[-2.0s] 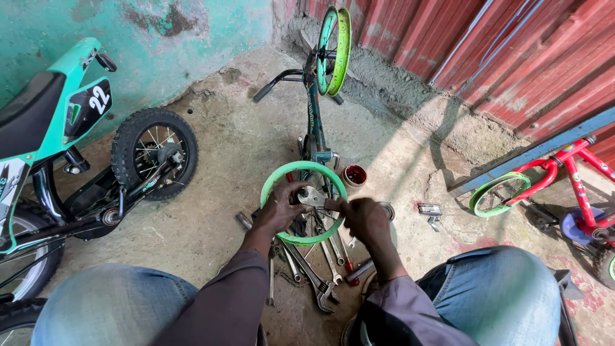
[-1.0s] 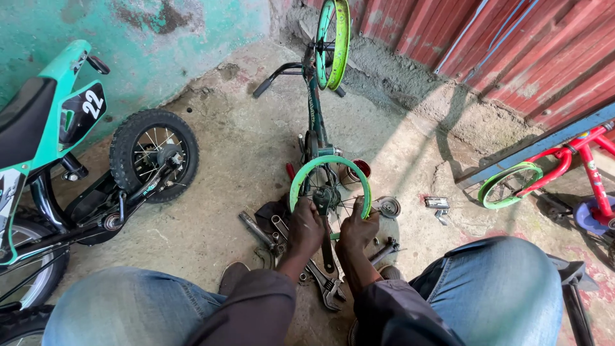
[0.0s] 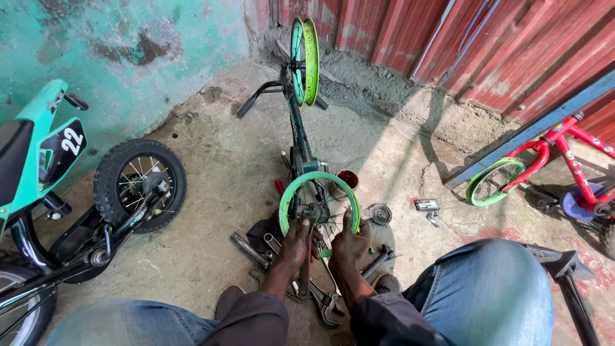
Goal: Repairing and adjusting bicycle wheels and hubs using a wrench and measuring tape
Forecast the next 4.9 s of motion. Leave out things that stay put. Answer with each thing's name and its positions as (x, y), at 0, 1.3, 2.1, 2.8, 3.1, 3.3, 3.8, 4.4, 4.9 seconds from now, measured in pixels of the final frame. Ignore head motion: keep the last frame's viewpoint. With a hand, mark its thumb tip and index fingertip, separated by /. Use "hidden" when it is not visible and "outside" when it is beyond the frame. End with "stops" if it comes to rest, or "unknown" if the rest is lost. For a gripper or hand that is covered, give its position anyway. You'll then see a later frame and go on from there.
small green spoked wheel rim: (319, 213) (303, 261) (251, 254) (288, 271) (297, 278) (293, 270) (289, 262) stops
red-handled adjustable wrench: (307, 248) (299, 281) (259, 253) (288, 269) (294, 279) (291, 271) (280, 252) (284, 250) (285, 250)
silver combination wrench: (328, 255) (328, 255) (328, 255) (329, 246) (347, 223) (330, 228) (312, 259) (305, 261) (302, 263)
left hand: (307, 222)/(311, 222) (308, 261)/(310, 270) (263, 250)/(262, 261) (293, 268)/(290, 280) (302, 280)/(296, 284) (301, 275)/(298, 281) (294, 272)/(288, 271) (289, 265)/(287, 270) (295, 266)/(289, 272)
right hand: (348, 213)/(351, 223) (346, 260)/(349, 268) (307, 278)/(319, 277) (333, 269)/(337, 270) (338, 240)/(340, 240) (329, 230)/(327, 224) (316, 267)/(320, 269) (310, 272)/(311, 275) (306, 275)/(307, 280)

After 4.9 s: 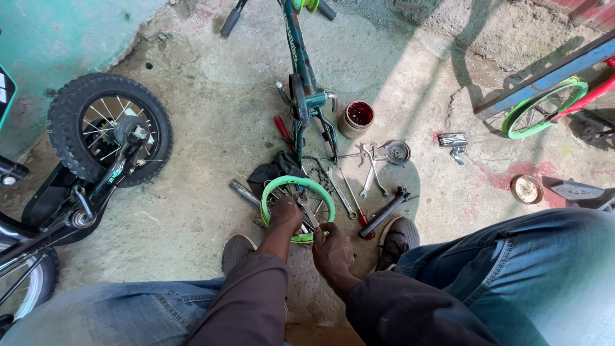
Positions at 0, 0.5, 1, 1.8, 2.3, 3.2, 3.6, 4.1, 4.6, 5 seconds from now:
small green spoked wheel rim: (298, 209) (299, 207) (297, 207) (305, 266) (306, 252) (294, 246) (296, 211) (317, 113) (296, 49) (307, 30)
red-handled adjustable wrench: (291, 195) (292, 196) (294, 194) hidden hidden hidden (272, 194) (274, 88) (245, 45) (263, 32)
silver combination wrench: (310, 215) (319, 209) (316, 197) hidden hidden hidden (317, 208) (347, 72) outside outside
left hand: (303, 212)/(297, 219) (307, 213)/(299, 218) (296, 210)/(292, 210) (297, 228)/(292, 237) (292, 215)/(284, 223) (277, 233)/(267, 229) (269, 201)/(269, 200) (256, 98)/(261, 90) (234, 68)/(234, 53) (256, 56)/(244, 53)
right hand: (316, 227)/(317, 230) (324, 221)/(326, 225) (318, 219)/(320, 213) (327, 237)/(329, 227) (326, 239)/(326, 234) (327, 246)/(330, 255) (328, 208)/(329, 213) (368, 81)/(368, 85) (368, 0)/(400, 22) outside

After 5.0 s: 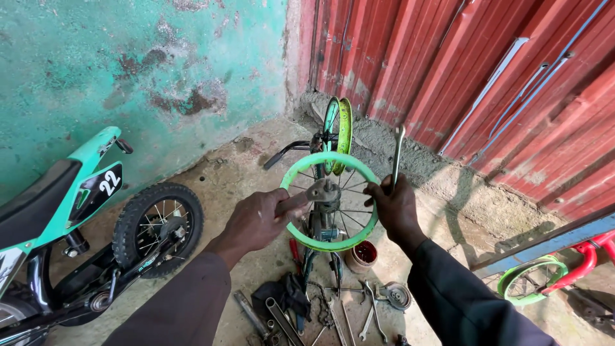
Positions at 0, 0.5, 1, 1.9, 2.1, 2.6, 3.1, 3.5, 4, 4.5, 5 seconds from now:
small green spoked wheel rim: (332, 201) (329, 190) (341, 181) (309, 165) (303, 175) (294, 188) (295, 187) (299, 193) (296, 203) (323, 212) (314, 235)
red-handled adjustable wrench: (303, 199) (302, 203) (315, 194) (300, 179) (295, 190) (286, 194) (292, 193) (289, 197) (297, 207) (317, 213) (317, 272)
silver combination wrench: (397, 159) (404, 136) (436, 116) (325, 187) (343, 189) (330, 202) (312, 237) (324, 200) (343, 197) (347, 233) (360, 260)
left hand: (295, 213)/(287, 208) (306, 206)/(305, 204) (324, 194)/(328, 196) (301, 177)/(303, 180) (300, 192)/(298, 193) (291, 197)/(285, 200) (296, 197)/(293, 201) (295, 202)/(292, 201) (303, 209)/(296, 207) (310, 238)/(315, 223) (296, 223)/(296, 218)
right hand: (366, 183)/(379, 186) (367, 164)/(388, 166) (416, 136)/(410, 147) (329, 189)/(321, 205) (346, 188)/(344, 194) (334, 203)/(338, 223) (310, 208)/(299, 225) (327, 199)/(326, 213) (330, 198)/(344, 206) (338, 221)/(332, 228) (343, 235)/(346, 253)

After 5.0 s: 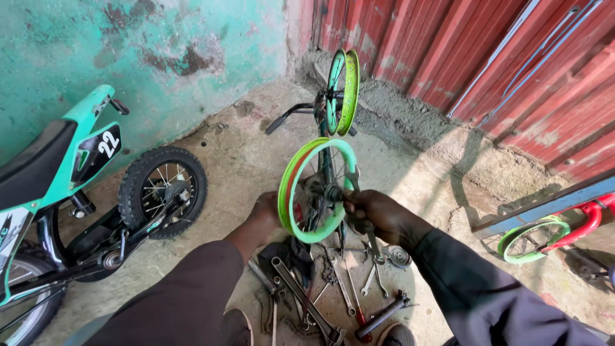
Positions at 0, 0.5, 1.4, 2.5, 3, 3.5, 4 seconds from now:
small green spoked wheel rim: (318, 190) (289, 172) (306, 152) (303, 153) (304, 152) (333, 155) (323, 149)
red-handled adjustable wrench: (321, 228) (321, 291) stops
silver combination wrench: (364, 213) (341, 199) (307, 286) stops
left hand: (300, 179)/(299, 174) (266, 153)/(283, 156) (271, 123)/(296, 123) (269, 123)/(279, 137) (267, 130)/(277, 143) (296, 130)/(297, 134) (287, 127)/(289, 145)
right hand: (347, 191)/(350, 208) (340, 171)/(333, 202) (329, 162)/(329, 167) (342, 146)/(330, 169) (328, 165)/(338, 154) (358, 156)/(350, 181) (353, 147)/(345, 164)

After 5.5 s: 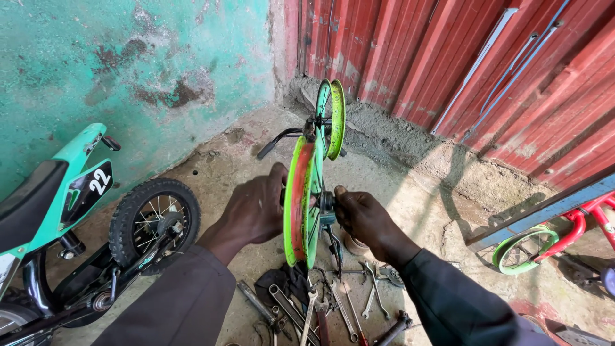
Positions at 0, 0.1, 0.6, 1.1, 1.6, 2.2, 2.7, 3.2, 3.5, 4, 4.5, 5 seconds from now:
small green spoked wheel rim: (305, 200) (300, 202) (294, 204) (298, 193) (293, 199) (302, 192) (298, 195) (300, 192) stops
left hand: (302, 210)/(286, 187) (288, 209)/(280, 187) (275, 193)/(278, 197) (277, 182)/(276, 189) (277, 178)/(280, 191) (289, 190)/(283, 190) (286, 190)/(280, 186) (289, 188)/(282, 184) (287, 187)/(279, 180) stops
right hand: (336, 186)/(343, 217) (333, 185)/(336, 217) (324, 213)/(329, 201) (328, 197)/(332, 194) (321, 204)/(329, 217) (331, 197)/(333, 196) (323, 201)/(324, 207) (327, 186)/(323, 210) (321, 198)/(323, 195) (328, 186)/(324, 204) (326, 194)/(328, 200) (370, 163)/(370, 164)

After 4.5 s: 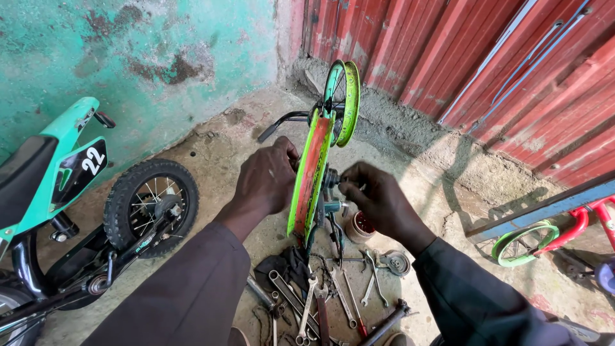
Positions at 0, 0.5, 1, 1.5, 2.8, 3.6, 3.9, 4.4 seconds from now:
small green spoked wheel rim: (311, 177) (310, 174) (287, 225) (313, 186) (313, 182) (311, 188) (309, 188) (306, 178)
left hand: (301, 170)/(292, 164) (300, 169)/(289, 164) (287, 211)/(273, 214) (307, 182)/(295, 171) (302, 174)/(289, 169) (301, 178)/(290, 174) (301, 177)/(290, 171) (294, 173)/(284, 168)
right hand: (342, 180)/(343, 186) (382, 149)/(381, 150) (333, 261)/(333, 250) (347, 174)/(344, 203) (345, 193)/(349, 184) (345, 172)/(342, 186) (346, 172)/(341, 208) (337, 181)/(340, 172)

